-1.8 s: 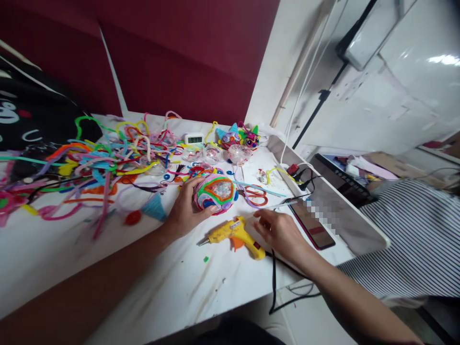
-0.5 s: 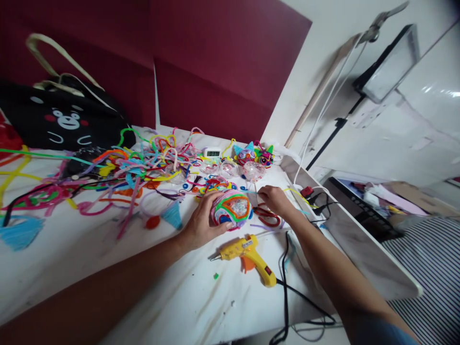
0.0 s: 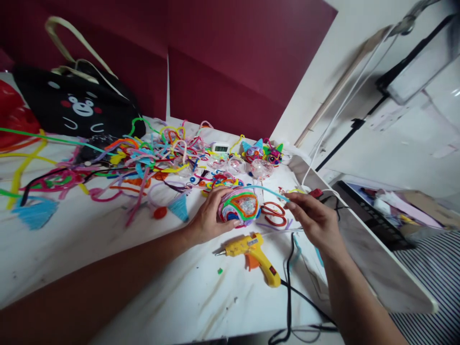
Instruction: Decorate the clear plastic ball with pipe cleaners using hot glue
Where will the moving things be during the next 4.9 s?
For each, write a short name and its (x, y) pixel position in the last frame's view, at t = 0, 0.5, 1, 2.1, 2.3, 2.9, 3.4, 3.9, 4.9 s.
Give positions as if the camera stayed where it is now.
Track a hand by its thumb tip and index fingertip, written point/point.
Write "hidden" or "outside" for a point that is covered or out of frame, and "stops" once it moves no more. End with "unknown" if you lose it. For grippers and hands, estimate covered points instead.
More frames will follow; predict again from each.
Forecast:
light blue pipe cleaner: (289, 201) (281, 217) (282, 225) (294, 229) (294, 229) (279, 220) (253, 209) (252, 209) (246, 209)
left hand: (236, 221)/(233, 191) (238, 222)/(234, 191) (238, 223)/(234, 192) (231, 215)/(238, 201) stops
right hand: (289, 205)/(285, 200) (281, 222)/(275, 219) (278, 227)/(271, 223) (274, 227)/(266, 223) (272, 226)/(266, 224) (270, 226)/(258, 213) (265, 224)/(247, 209) stops

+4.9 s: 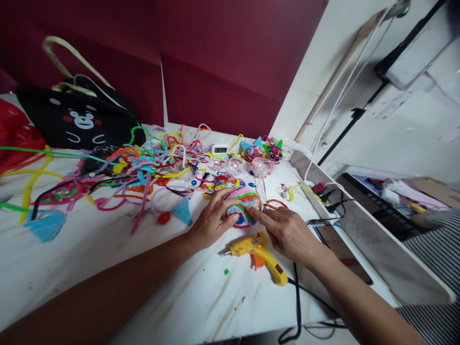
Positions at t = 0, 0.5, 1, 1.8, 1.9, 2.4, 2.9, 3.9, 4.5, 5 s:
light blue pipe cleaner: (248, 209) (249, 210) (250, 211) (257, 215) (259, 216) (286, 234) (284, 233) (287, 221) (280, 221) (279, 220)
yellow hot glue gun: (257, 248) (257, 248) (257, 248) (257, 248) (257, 248) (257, 247) (260, 258) (342, 209) (290, 203) (293, 225)
right hand: (268, 224)/(248, 210) (269, 224)/(248, 209) (270, 223)/(250, 212) (271, 226)/(256, 211) (274, 228)/(261, 211) (269, 267)/(264, 248) (274, 273)/(273, 271) (349, 249)/(351, 223) (294, 222)/(300, 209) (296, 244)/(298, 232)

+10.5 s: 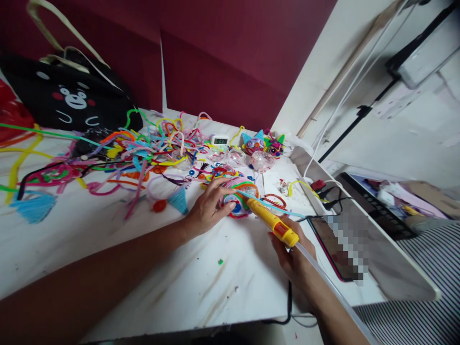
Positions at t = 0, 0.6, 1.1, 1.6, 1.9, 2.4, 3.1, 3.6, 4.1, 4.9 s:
yellow hot glue gun: (274, 222) (277, 227) (274, 223) (280, 230) (279, 229) (277, 225) (279, 226) stops
right hand: (274, 237)/(276, 222) (277, 242)/(280, 227) (273, 238)/(275, 222) (277, 245)/(280, 230) (277, 242)/(280, 226) (274, 239)/(275, 224) (273, 241)/(271, 229) (273, 242)/(273, 232) (273, 244)/(276, 229) (274, 243)/(274, 228)

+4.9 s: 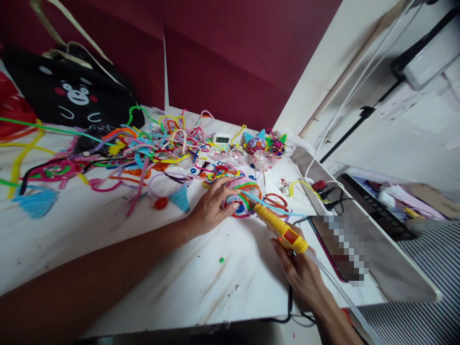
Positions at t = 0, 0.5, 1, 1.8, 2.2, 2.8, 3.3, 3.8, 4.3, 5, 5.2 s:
yellow hot glue gun: (282, 229) (280, 225) (276, 223) (281, 228) (282, 230) (284, 234) (281, 228) (274, 222) (277, 225) (283, 231) (284, 232)

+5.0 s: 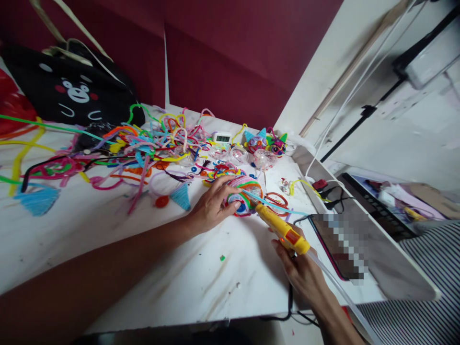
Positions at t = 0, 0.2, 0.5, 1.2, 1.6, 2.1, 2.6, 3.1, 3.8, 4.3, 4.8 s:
yellow hot glue gun: (284, 229) (284, 230) (284, 232) (286, 233) (287, 233) (282, 224) (276, 219) (276, 220) (284, 227) (286, 230) (293, 236)
right hand: (276, 242)/(275, 228) (276, 244)/(276, 232) (277, 244)/(275, 232) (279, 245)/(280, 230) (279, 243)/(277, 230) (275, 237)/(272, 222) (271, 234)/(270, 220) (272, 233)/(272, 219) (277, 241)/(274, 227) (280, 242)/(280, 227) (282, 253)/(279, 242)

